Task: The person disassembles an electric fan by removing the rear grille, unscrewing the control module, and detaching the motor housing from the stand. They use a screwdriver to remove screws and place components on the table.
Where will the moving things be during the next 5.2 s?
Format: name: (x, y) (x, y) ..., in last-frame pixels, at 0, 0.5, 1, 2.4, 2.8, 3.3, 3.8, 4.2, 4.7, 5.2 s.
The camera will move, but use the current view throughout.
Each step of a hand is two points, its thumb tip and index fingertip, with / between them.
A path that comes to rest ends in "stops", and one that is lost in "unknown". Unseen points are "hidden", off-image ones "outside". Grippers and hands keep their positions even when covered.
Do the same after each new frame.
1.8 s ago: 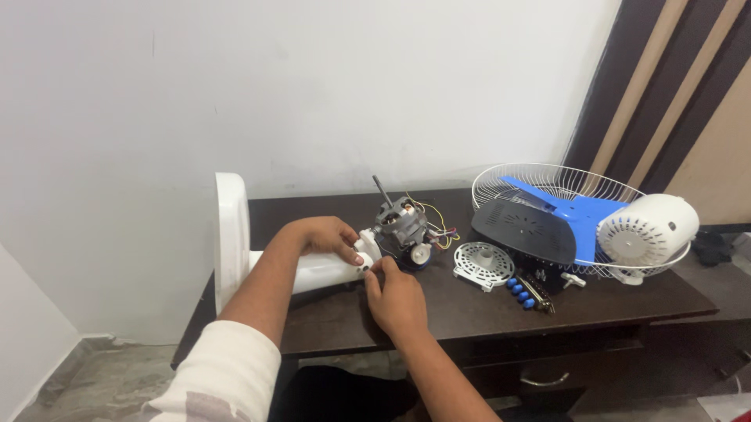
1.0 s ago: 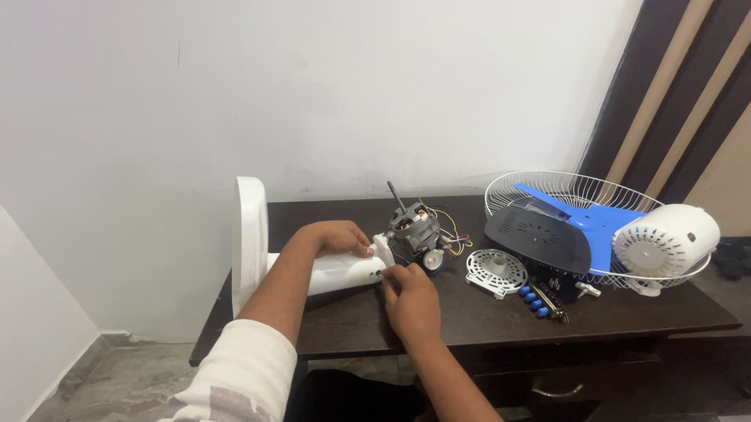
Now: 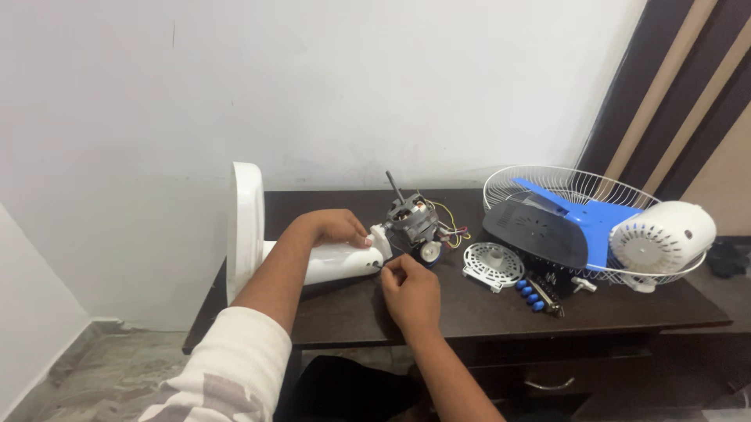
right hand: (386, 270)/(390, 271) (385, 267)/(389, 270) (385, 275)/(389, 275) (383, 274)/(390, 274) (388, 273)/(394, 273) (386, 274)/(387, 268) (388, 269)/(385, 267) (382, 279)/(388, 273) (394, 274)/(387, 277) (383, 348)/(387, 317)

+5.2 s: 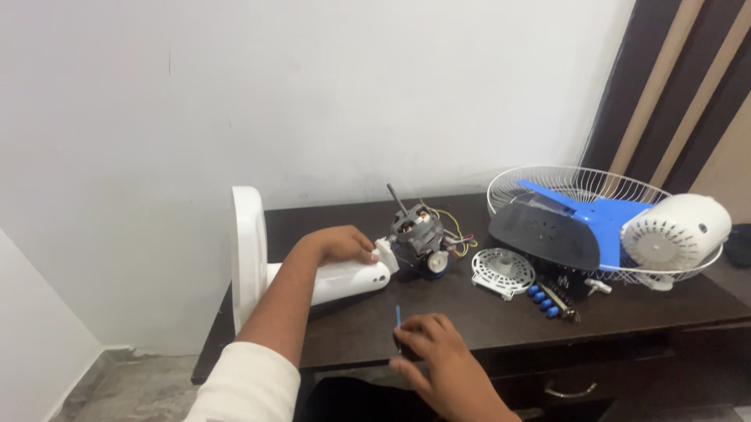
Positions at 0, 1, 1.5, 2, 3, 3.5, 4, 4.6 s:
screwdriver with blue shaft and dark handle: (399, 328) (399, 301) (408, 292) (411, 290) hidden hidden hidden hidden
right hand: (394, 361)/(397, 329) (399, 304)/(401, 303) (407, 290)/(406, 295) (413, 285)/(407, 290) (396, 292)/(402, 294) (393, 281)/(397, 278) (393, 281)/(402, 279) (398, 276)/(403, 276)

